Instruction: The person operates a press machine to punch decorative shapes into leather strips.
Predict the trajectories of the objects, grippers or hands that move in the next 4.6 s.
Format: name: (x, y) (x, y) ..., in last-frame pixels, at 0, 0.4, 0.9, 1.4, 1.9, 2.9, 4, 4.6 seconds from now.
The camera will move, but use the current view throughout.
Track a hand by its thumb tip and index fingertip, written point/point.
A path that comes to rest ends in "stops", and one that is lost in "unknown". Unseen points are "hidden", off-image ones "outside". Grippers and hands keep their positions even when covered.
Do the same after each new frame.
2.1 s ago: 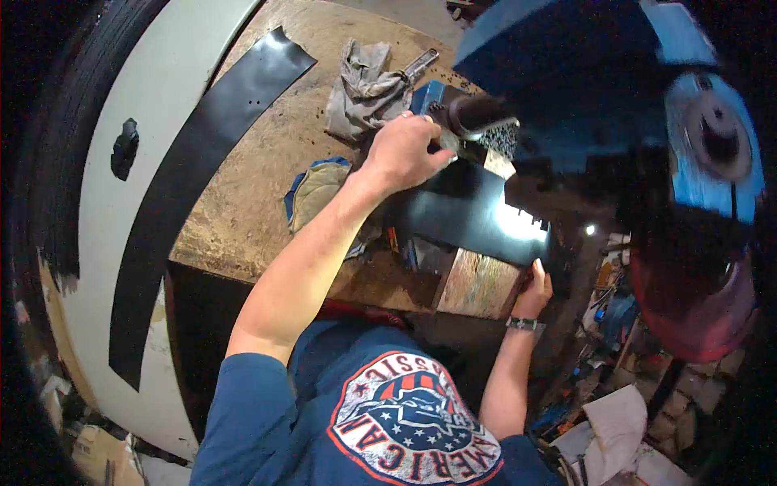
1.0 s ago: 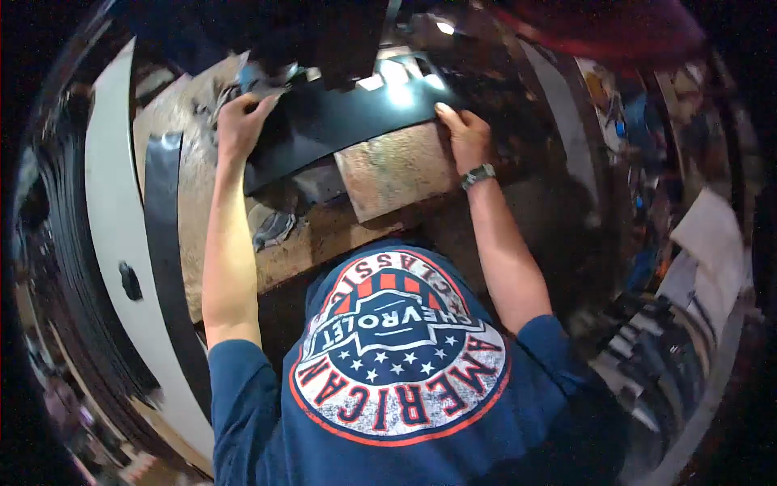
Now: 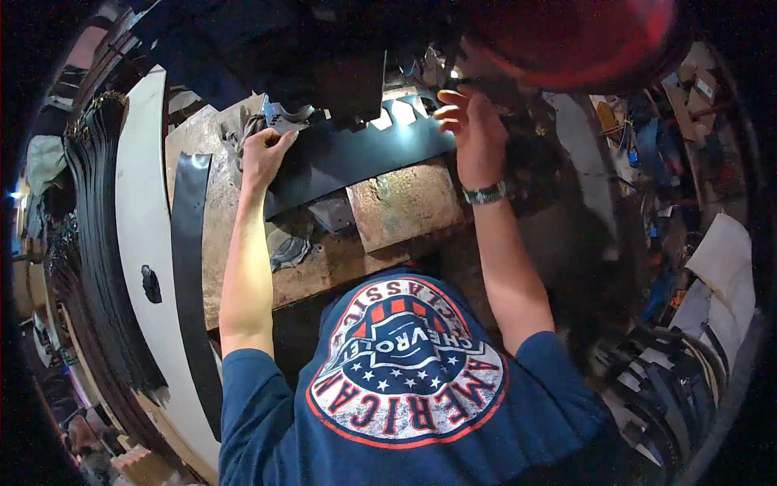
black leather strip with pentagon cutouts: (379, 148) (379, 151) (356, 162) (366, 200) (390, 193) (398, 185) (381, 173) (389, 158)
left hand: (292, 134)/(282, 143) (293, 133)/(284, 142) (298, 143)/(287, 144) (309, 204)/(286, 202) (358, 143)/(334, 113) (144, 280)/(141, 287) (287, 221)/(283, 215) (299, 188)/(300, 186)
right hand: (473, 100)/(458, 97) (455, 83)/(446, 99) (395, 154)/(401, 143) (404, 182)/(421, 176) (431, 192)/(452, 165) (448, 148)/(445, 151) (465, 156)/(466, 160) (443, 154)/(459, 176)

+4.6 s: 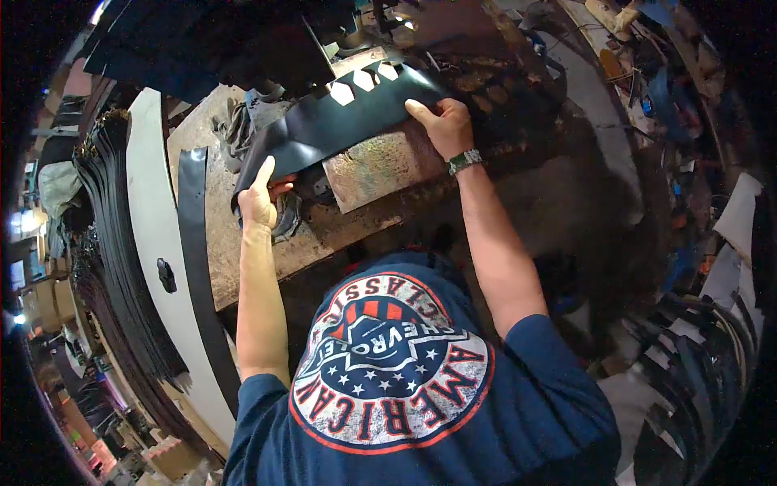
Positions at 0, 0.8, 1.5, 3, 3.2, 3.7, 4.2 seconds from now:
left hand: (272, 160)/(276, 159) (269, 148)/(266, 145) (270, 147)/(265, 144) (278, 155)/(279, 155) (268, 150)/(271, 149) (269, 146)/(266, 144) (274, 148)/(265, 146)
right hand: (409, 103)/(432, 124) (407, 95)/(421, 111) (407, 94)/(418, 107) (418, 97)/(427, 110) (427, 87)/(426, 106) (430, 38)/(407, 36) (426, 32)/(416, 30)

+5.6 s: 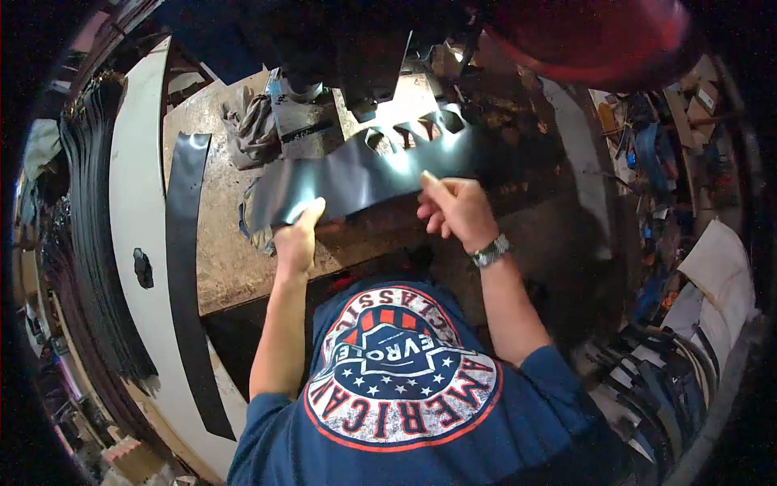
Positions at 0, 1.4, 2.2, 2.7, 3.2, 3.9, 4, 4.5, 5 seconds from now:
black leather strip with pentagon cutouts: (395, 170) (387, 176) (390, 173) (390, 167) (383, 141) (376, 131) stops
left hand: (320, 198)/(323, 195) (203, 184)/(202, 185) (299, 276)/(320, 281) (299, 222)/(306, 217) (310, 165)/(312, 170) (304, 148)/(297, 152) (304, 148)/(298, 153) (305, 150)/(307, 154) (305, 150)/(307, 152)
right hand: (423, 182)/(424, 204) (479, 185)/(481, 194) (480, 148)/(462, 144) (474, 136)/(472, 139) (453, 146)/(458, 159) (444, 128)/(456, 151) (445, 127)/(456, 149) (443, 126)/(451, 138) (486, 111)/(473, 116)

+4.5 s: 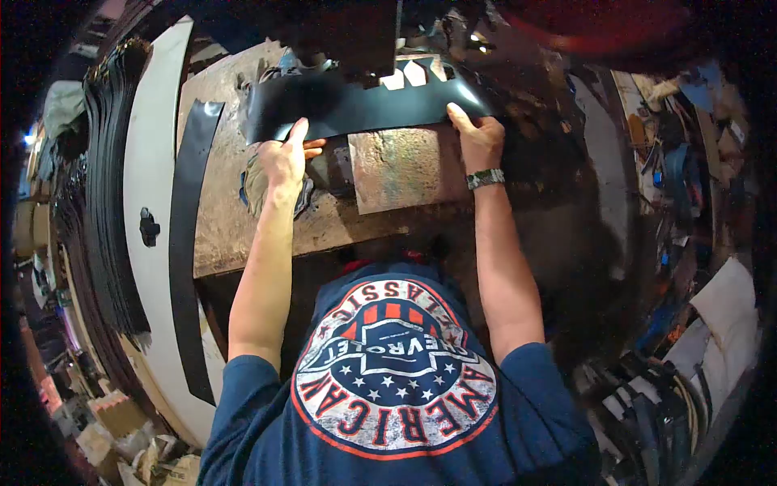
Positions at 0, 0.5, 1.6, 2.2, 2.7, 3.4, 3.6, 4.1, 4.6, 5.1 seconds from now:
black leather strip with pentagon cutouts: (382, 107) (381, 108) (378, 111) (379, 182) (388, 182) (400, 172) (400, 172) (405, 172) (407, 167) (393, 119)
small black leather pentagon: hidden hidden hidden (389, 146) (378, 138) (208, 192) (139, 231) hidden hidden hidden
left hand: (303, 122)/(307, 125) (304, 121)/(307, 124) (311, 130)/(313, 137) (343, 282)/(335, 273) (363, 163)/(358, 149) (211, 196)/(208, 194) (140, 228)/(141, 230) (274, 245)/(291, 261) (285, 217)/(306, 210) (291, 129)/(284, 128)
right hand: (450, 108)/(460, 122) (494, 92)/(481, 99) (453, 86)/(454, 106) (377, 153)/(393, 129) (385, 141)/(400, 134) (435, 173)/(434, 170) (483, 172)/(480, 171) (491, 132)/(477, 126) (475, 143)/(476, 135) (470, 122)/(469, 126)

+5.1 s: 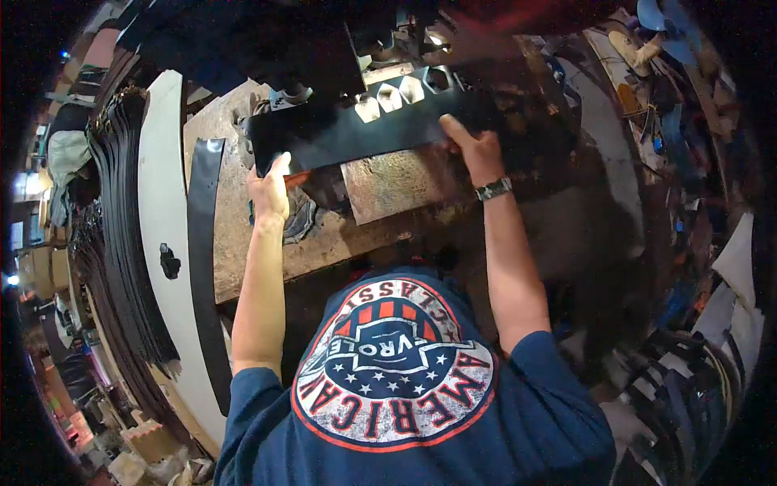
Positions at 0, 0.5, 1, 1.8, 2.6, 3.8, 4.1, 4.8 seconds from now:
black leather strip with pentagon cutouts: (379, 131) (370, 122) (373, 121) (374, 122) (375, 122) (415, 193) (425, 188) (377, 169)
left hand: (284, 156)/(279, 156) (293, 141)/(289, 141) (299, 137)/(295, 136) (299, 142)/(299, 142) (299, 143)/(298, 144) (323, 152)/(306, 124) (349, 117)/(330, 89) (164, 252)/(163, 256)
right hand: (444, 121)/(446, 126) (436, 117)/(439, 130) (439, 114)/(441, 127) (442, 112)/(441, 125) (450, 46)/(442, 54) (433, 186)/(423, 190) (441, 188)/(432, 187) (432, 164)/(411, 169)

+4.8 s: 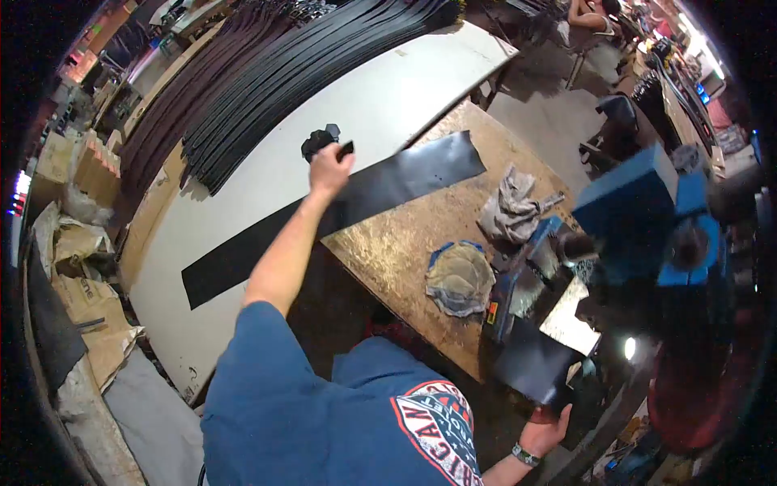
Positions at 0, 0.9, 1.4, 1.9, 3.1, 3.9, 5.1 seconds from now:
black leather strip with pentagon cutouts: (549, 371) (543, 404) (528, 429) (564, 459) (551, 381) (559, 360) (569, 340)
left hand: (352, 155)/(344, 152) (491, 358)/(501, 367) (443, 401)/(464, 351) (504, 446)/(521, 415) (523, 366)/(524, 357) (538, 317)/(527, 319) (557, 286)/(546, 281)
right hand: (571, 408)/(561, 396) (544, 412)/(539, 402) (579, 452)/(587, 431) outside/(640, 481) (568, 407)/(565, 395) (573, 387)/(568, 389) (585, 371)/(573, 376)

